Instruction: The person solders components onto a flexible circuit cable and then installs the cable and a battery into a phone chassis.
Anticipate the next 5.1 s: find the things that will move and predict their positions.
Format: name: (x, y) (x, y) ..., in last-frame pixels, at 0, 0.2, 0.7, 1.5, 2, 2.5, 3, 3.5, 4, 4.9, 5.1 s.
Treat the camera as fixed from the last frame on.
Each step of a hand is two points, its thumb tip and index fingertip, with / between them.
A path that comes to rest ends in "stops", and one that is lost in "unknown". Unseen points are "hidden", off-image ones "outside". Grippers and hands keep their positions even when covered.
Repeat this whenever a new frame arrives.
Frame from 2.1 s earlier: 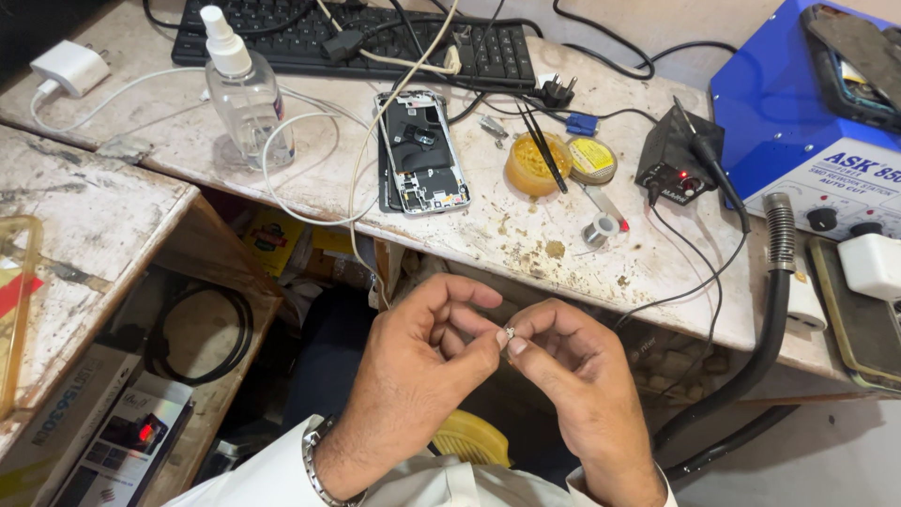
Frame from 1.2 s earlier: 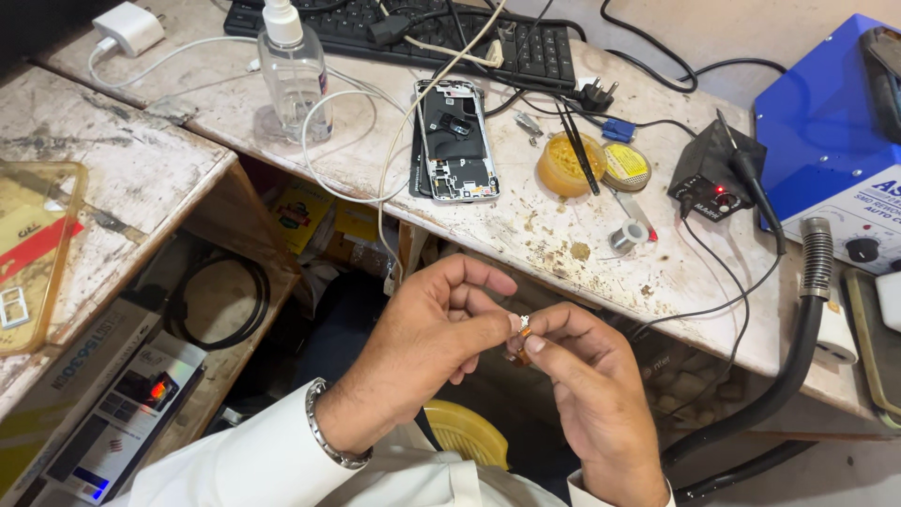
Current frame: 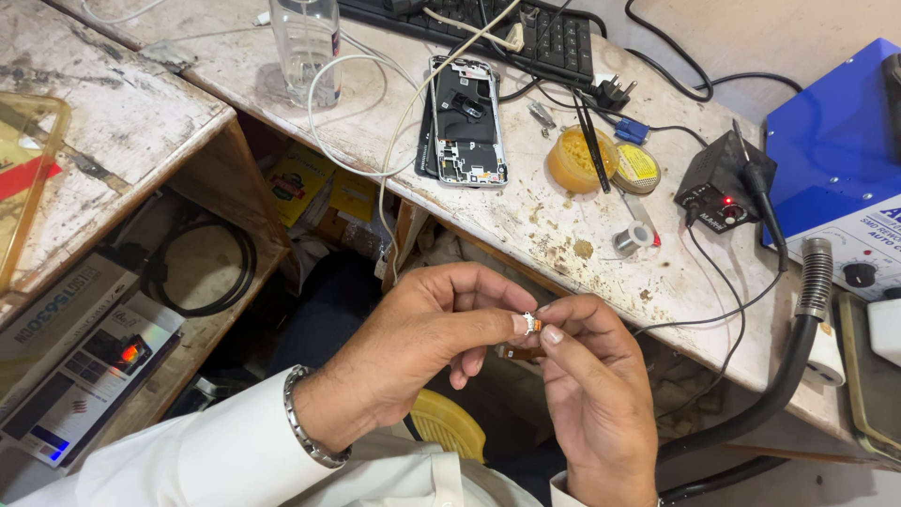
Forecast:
orange flex cable: (531, 335) (532, 334) (532, 334) (541, 314) (564, 273) (567, 232) (569, 229) (569, 232) (584, 231) (585, 196) (586, 195)
left hand: (518, 323)/(527, 310) (519, 326)/(529, 312) (518, 327)/(531, 317) (524, 314)/(537, 301) (550, 275)/(565, 256) (548, 233)/(560, 223) (549, 233)/(557, 224) (550, 235)/(557, 227) (542, 232)/(546, 220) stops
right hand: (554, 333)/(547, 318) (553, 332)/(547, 318) (551, 335)/(552, 316) (555, 324)/(558, 306) (575, 282)/(579, 267) (567, 244)/(589, 227) (569, 239)/(589, 222) (572, 243)/(586, 225) (578, 239)/(607, 213) (554, 258)/(576, 210) (552, 261)/(576, 209)

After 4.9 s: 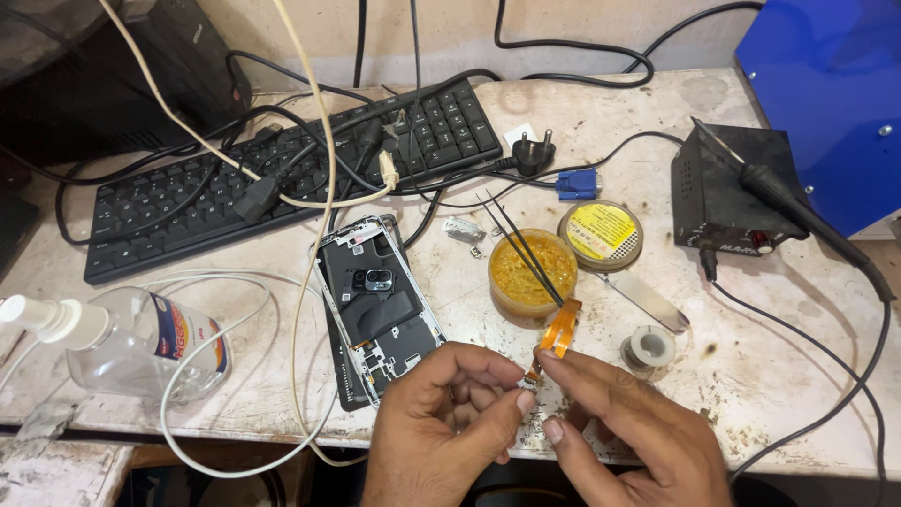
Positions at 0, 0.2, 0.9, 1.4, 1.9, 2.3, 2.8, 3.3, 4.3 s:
orange flex cable: (559, 330) (559, 329) (561, 328) (559, 331) (544, 344) (554, 348) (565, 346) stops
black-handled soldering iron: (769, 186) (769, 186) (769, 186) (769, 186) (769, 186) (792, 221) (706, 480) (666, 467) (679, 473)
left hand: (526, 403)/(517, 378) (526, 404)/(518, 380) (524, 403)/(518, 382) (524, 403)/(518, 382) (509, 409)/(501, 391) (517, 405)/(514, 389) (527, 409)/(520, 389) stops
right hand: (556, 429)/(554, 361) (556, 435)/(554, 361) (557, 434)/(553, 358) (556, 431)/(555, 363) outside/(801, 303) (889, 338)/(819, 306) (753, 474)/(704, 452) (699, 506)/(691, 458) outside/(704, 463)

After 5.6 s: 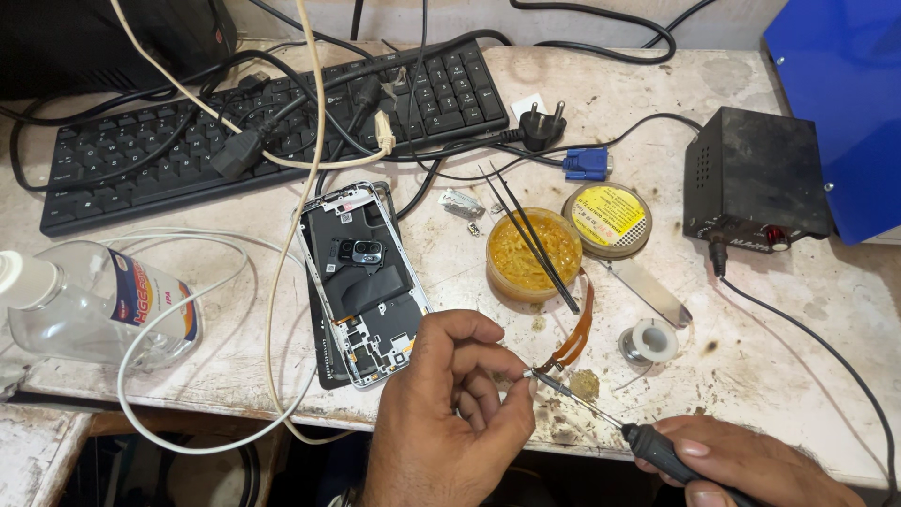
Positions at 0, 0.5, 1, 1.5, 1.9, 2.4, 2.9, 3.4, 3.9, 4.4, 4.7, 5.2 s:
black-handled soldering iron: (656, 448) (660, 451) (712, 436) (668, 453) (662, 450) stops
left hand: (525, 392)/(492, 328) (527, 394)/(496, 329) (523, 384)/(499, 327) (522, 381)/(520, 355) (528, 384)/(525, 364) (528, 386)/(524, 363) (529, 386)/(527, 359) (531, 386)/(528, 366) stops
right hand: (693, 485)/(686, 438) (706, 492)/(693, 443) (751, 424)/(703, 427) (701, 442)/(672, 425) (672, 480)/(680, 438) (671, 472)/(679, 429) (672, 480)/(679, 434) stops

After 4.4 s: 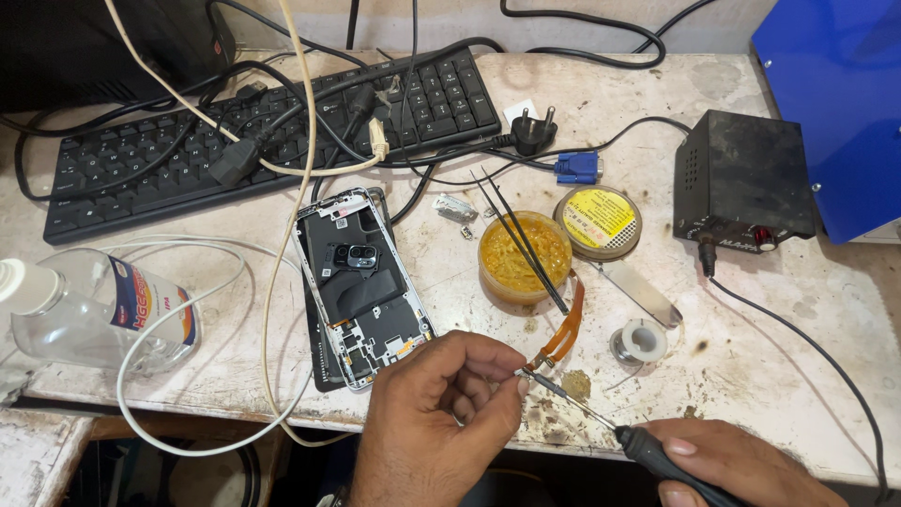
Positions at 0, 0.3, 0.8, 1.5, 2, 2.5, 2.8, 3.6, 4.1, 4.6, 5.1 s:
orange flex cable: (567, 328) (568, 329) (567, 330) (568, 330) (567, 331) (564, 330) (562, 331) (545, 346) (541, 351) (588, 434) (527, 449)
black-handled soldering iron: (648, 449) (645, 449) (647, 450) (647, 452) (645, 452) (640, 449) (727, 440) (765, 195) (749, 202) (803, 263) (803, 263)
left hand: (518, 391)/(514, 370) (517, 393)/(515, 370) (518, 393)/(516, 371) (517, 394)/(514, 374) (516, 394)/(515, 374) (514, 393)/(514, 372) (514, 391)/(512, 368) (507, 384)/(501, 356) (505, 388)/(499, 362) (529, 491)/(526, 458) outside
right hand: (665, 483)/(670, 437) (665, 484)/(669, 436) (666, 487)/(670, 440) (670, 490)/(673, 440) (667, 491)/(670, 442) (664, 485)/(669, 438) (738, 468)/(764, 438) (843, 226)/(815, 218) (826, 224)/(789, 220) (665, 464)/(649, 447) outside/(565, 495)

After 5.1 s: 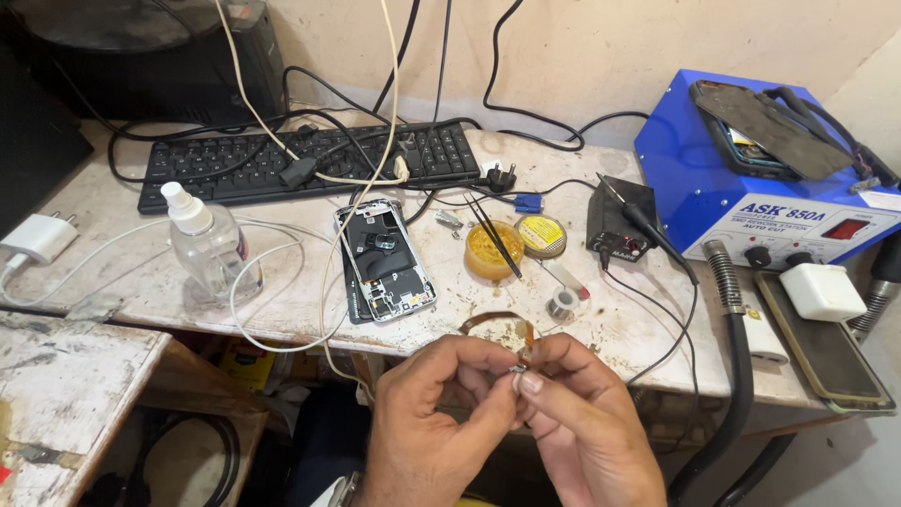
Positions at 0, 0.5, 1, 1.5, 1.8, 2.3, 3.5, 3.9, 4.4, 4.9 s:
orange flex cable: (510, 318) (546, 336) (539, 340) (548, 345) (530, 348) (468, 357) (303, 375) (367, 304) (371, 290) (368, 288)
left hand: (512, 383)/(507, 360) (513, 386)/(509, 364) (509, 385)/(511, 361) (518, 397)/(513, 370) (506, 394)/(499, 362) (360, 494)/(360, 452) outside outside outside outside
right hand: (534, 378)/(530, 360) (534, 381)/(519, 355) (533, 378)/(518, 355) (536, 382)/(521, 350) (543, 374)/(514, 356) (452, 338)/(444, 332) (348, 369)/(340, 376) (344, 352)/(343, 357) (342, 335)/(340, 338) (341, 334)/(338, 333)

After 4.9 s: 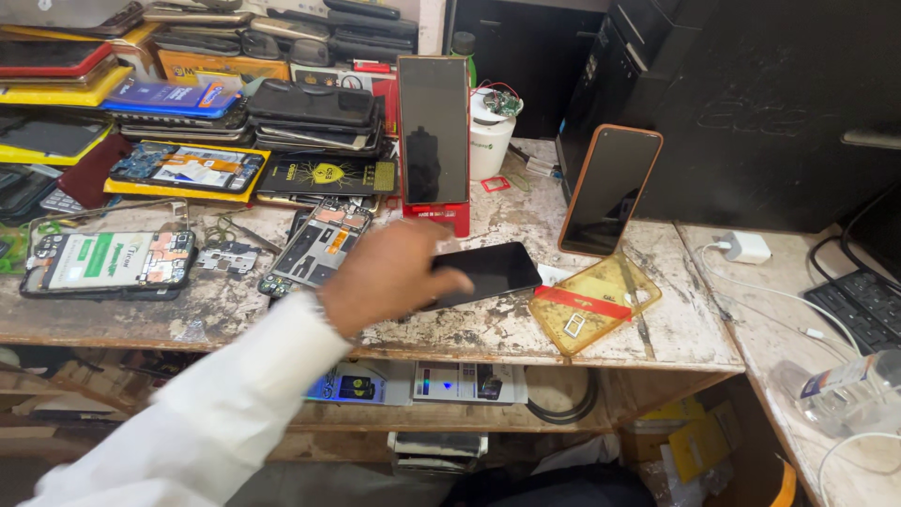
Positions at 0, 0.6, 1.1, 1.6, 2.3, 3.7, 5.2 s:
orange flex cable: (786, 484) (779, 481) (741, 475) outside outside outside outside
open phone chassis with copper shields: (315, 249) (329, 238) (313, 194) (563, 372) outside outside outside
left hand: (459, 281)/(438, 244) (352, 252)/(295, 229) (326, 213)/(285, 196) (560, 359)/(556, 328) outside outside outside
right hand: (711, 468)/(701, 462) (705, 476)/(698, 466) (702, 485)/(698, 472) unknown

